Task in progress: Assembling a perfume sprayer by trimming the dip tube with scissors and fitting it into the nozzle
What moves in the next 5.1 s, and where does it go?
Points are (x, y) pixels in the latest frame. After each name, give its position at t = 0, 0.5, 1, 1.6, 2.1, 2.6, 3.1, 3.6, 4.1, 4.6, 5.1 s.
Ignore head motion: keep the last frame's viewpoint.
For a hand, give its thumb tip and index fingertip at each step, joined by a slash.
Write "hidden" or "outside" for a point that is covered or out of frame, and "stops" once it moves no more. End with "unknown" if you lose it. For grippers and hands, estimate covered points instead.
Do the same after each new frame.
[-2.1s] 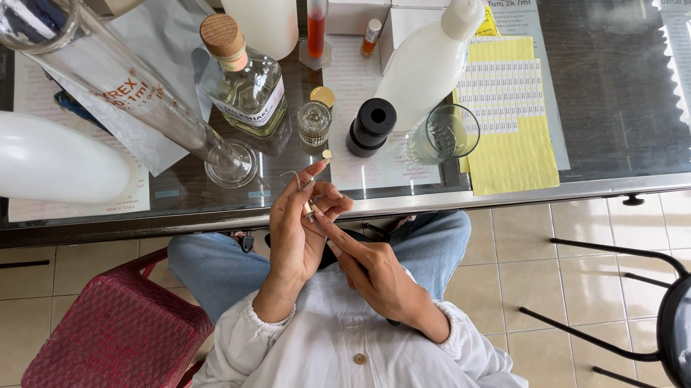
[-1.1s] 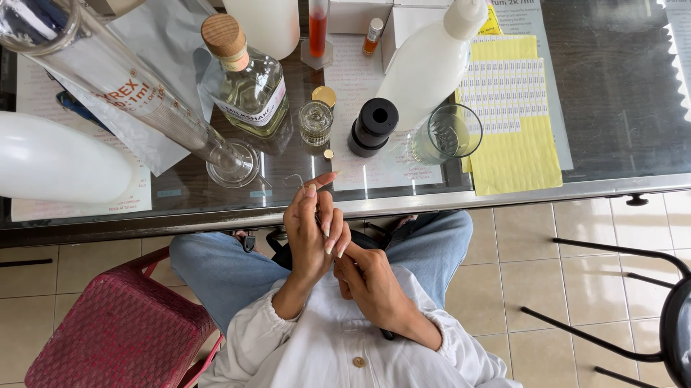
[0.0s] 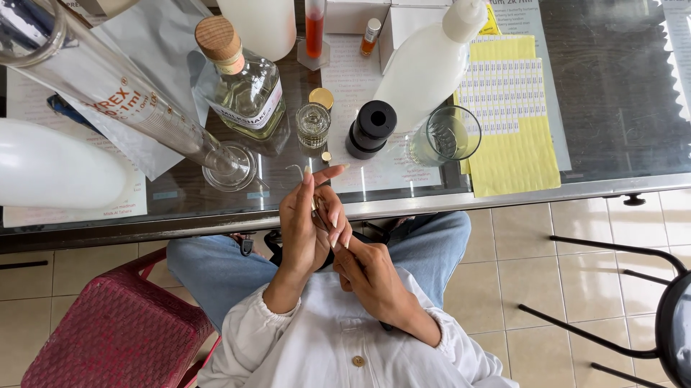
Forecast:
gold spray pump with dip tube: (315, 209) (317, 210) (316, 207) (316, 204) (310, 211) (302, 216) (304, 211) (312, 213) (312, 214) (315, 214) (323, 206)
left hand: (304, 176)/(345, 170) (310, 179)/(340, 167) (310, 178)/(339, 166) (310, 177)/(327, 145) (316, 179)/(347, 178) (314, 189)/(349, 197) (297, 178)/(351, 202) (315, 177)/(344, 207) (318, 184)/(332, 214) (322, 187)/(338, 213) (309, 175)/(354, 209)
right hand: (337, 246)/(344, 266) (337, 245)/(349, 269) (338, 246)/(347, 266) (341, 241)/(325, 205) (335, 247)/(337, 266) (334, 251)/(342, 273) (335, 249)/(340, 267) (337, 249)/(338, 263) (335, 249)/(341, 271) (334, 245)/(346, 278) (345, 245)/(336, 210)

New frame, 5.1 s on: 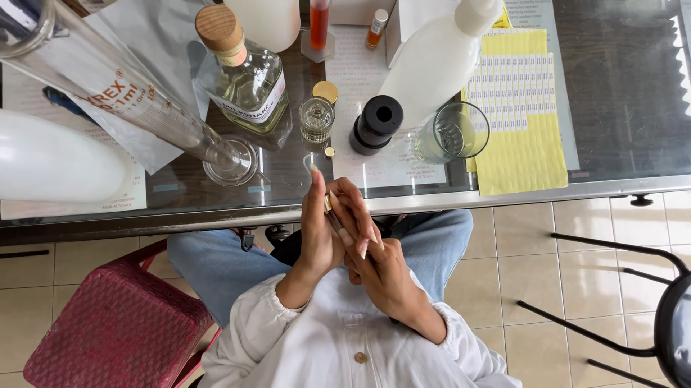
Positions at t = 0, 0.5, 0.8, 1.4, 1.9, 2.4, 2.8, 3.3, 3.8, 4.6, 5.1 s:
gold spray pump with dip tube: (327, 203) (326, 210) (325, 211) (324, 212) (329, 213) (320, 194) stops
black-handled scissors: (344, 237) (344, 236) (342, 235) (339, 234) (353, 235) (349, 226) (346, 226) (337, 223) (334, 224) (332, 220) (331, 218)
left hand: (313, 171)/(359, 207) (327, 175)/(355, 209) (330, 178)/(352, 210) (325, 177)/(356, 200) (302, 190)/(358, 181) (299, 175)/(321, 197) (301, 180)/(324, 192) (301, 178)/(326, 168) (295, 179)/(337, 175) (304, 168)/(338, 181) (308, 169)/(345, 194)
right hand: (349, 242)/(340, 206) (342, 236)/(336, 199) (341, 237)/(336, 237) (333, 229)/(317, 218) (356, 237)/(338, 212) (356, 232)/(340, 186) (352, 230)/(335, 182) (338, 231)/(326, 186) (335, 226)/(318, 188) (328, 221)/(312, 186) (326, 224)/(312, 193)

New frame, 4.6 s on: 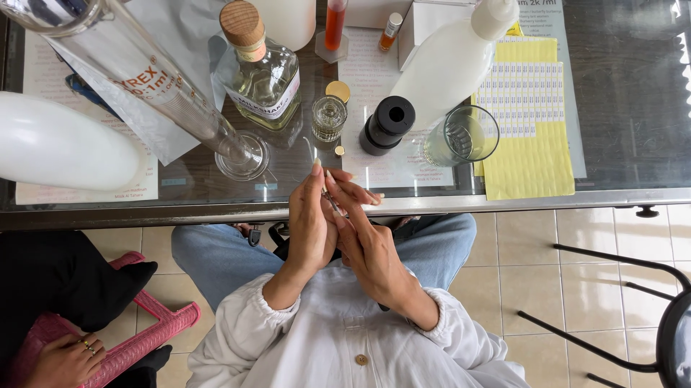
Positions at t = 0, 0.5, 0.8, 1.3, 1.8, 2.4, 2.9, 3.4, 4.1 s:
gold spray pump with dip tube: (325, 195) (327, 190) (325, 190) (319, 183) (324, 194) (314, 180) stops
black-handled scissors: (342, 218) (341, 216) (337, 215) (339, 217) (346, 220) (347, 231) (351, 225) (337, 223) (332, 217)
left hand: (315, 166)/(348, 180) (321, 167)/(355, 193) (327, 166)/(361, 193) (299, 165)/(357, 163) (313, 175)/(363, 158) (296, 162)/(332, 159) (295, 164)/(322, 157) (297, 166)/(326, 168) (295, 157)/(322, 180)
right hand: (338, 219)/(323, 184) (335, 221)/(323, 191) (331, 220)/(319, 188) (344, 219)/(331, 175) (353, 226)/(331, 189) (358, 241)/(345, 193) (358, 232)/(338, 193) (342, 229)/(324, 192) (339, 225)/(320, 196)

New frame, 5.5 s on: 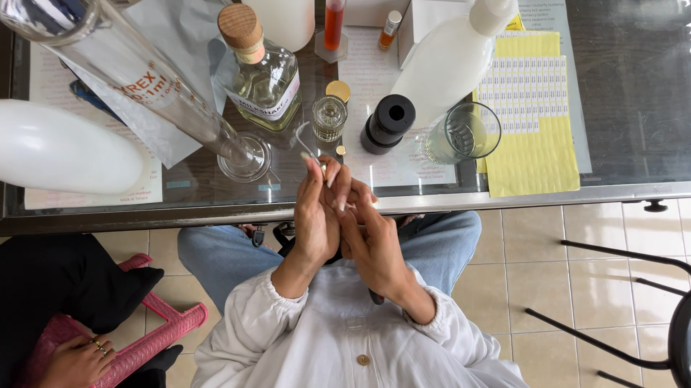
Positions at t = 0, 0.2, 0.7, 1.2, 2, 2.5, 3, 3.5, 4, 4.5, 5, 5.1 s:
gold spray pump with dip tube: (322, 170) (327, 174) (330, 167) (331, 173) (325, 182) (323, 191) (324, 187) (324, 172) (325, 177) (326, 181) stops
black-handled scissors: (341, 212) (348, 211) (364, 212) (357, 216) (354, 216) (351, 223) (353, 223) (358, 217) (355, 219) stops
left hand: (305, 161)/(331, 180) (306, 163)/(341, 181) (314, 162)/(338, 151) (319, 161)/(340, 159) (316, 163)/(333, 184) (325, 166)/(328, 198) (328, 165)/(333, 194) (313, 163)/(341, 166) (317, 165)/(333, 172) (313, 160)/(331, 183) stops
right hand: (343, 213)/(337, 212) (346, 215)/(342, 209) (364, 217)/(351, 186) (362, 225)/(342, 199) (358, 223)/(348, 234) (351, 229)/(348, 238) (351, 227)/(350, 226) (355, 224)/(353, 191) (353, 224)/(341, 199) (347, 223)/(337, 214) (346, 223)/(350, 238) (347, 221)/(351, 238)

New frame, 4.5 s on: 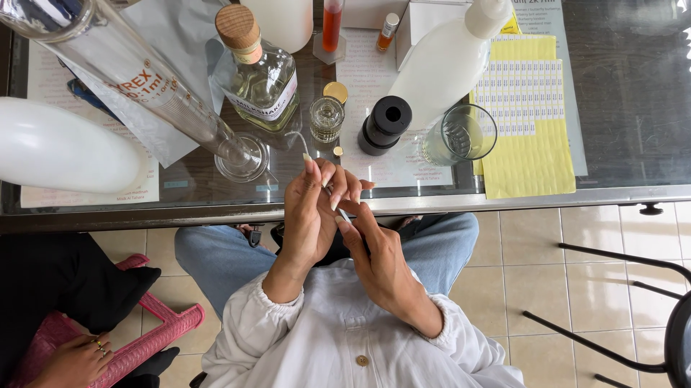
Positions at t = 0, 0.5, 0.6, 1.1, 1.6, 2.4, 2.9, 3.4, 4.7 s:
left hand: (309, 160)/(327, 183) (309, 163)/(325, 188) (311, 164)/(326, 188) (306, 166)/(325, 186) (307, 166)/(333, 160) (302, 160)/(324, 171) (307, 164)/(337, 161) (317, 166)/(341, 149) (318, 164)/(344, 146)
right hand: (343, 223)/(333, 213) (342, 223)/(346, 238) (343, 220)/(347, 238) (344, 219)/(336, 210) (348, 222)/(335, 204) (345, 222)/(330, 201) (347, 225)/(330, 203) (349, 225)/(358, 194) (350, 231)/(327, 194)

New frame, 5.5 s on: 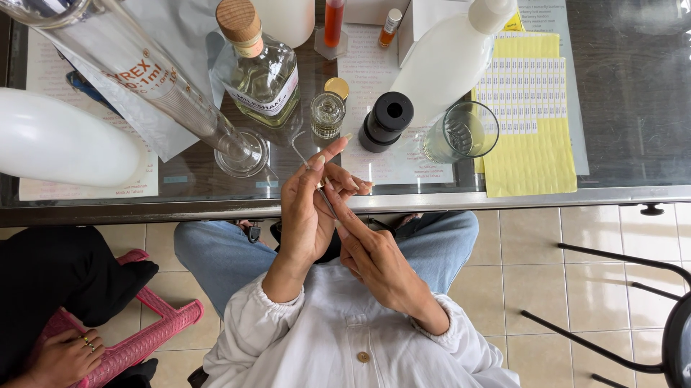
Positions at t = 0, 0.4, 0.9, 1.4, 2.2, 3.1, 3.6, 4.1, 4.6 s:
gold spray pump with dip tube: (320, 182) (317, 186) (318, 186) (317, 182) (322, 185) (327, 189) (332, 197) (326, 186) (215, 206)
black-handled scissors: (336, 218) (333, 221) (331, 219) (328, 217) (342, 221) (350, 225) (348, 222) (345, 218) (409, 221)
left hand: (319, 163)/(342, 140) (317, 169)/(340, 146) (320, 171)/(343, 151) (318, 165)/(343, 149) (304, 179)/(354, 161) (328, 182)/(360, 193) (330, 176)/(355, 193) (303, 181)/(356, 166) (219, 214)/(228, 196)
right hand: (345, 229)/(321, 199) (343, 228)/(322, 199) (338, 229)/(323, 200) (335, 226)/(320, 204) (350, 232)/(335, 193) (354, 232)/(339, 202) (348, 227)/(339, 205) (354, 222)/(337, 200) (406, 214)/(376, 205)

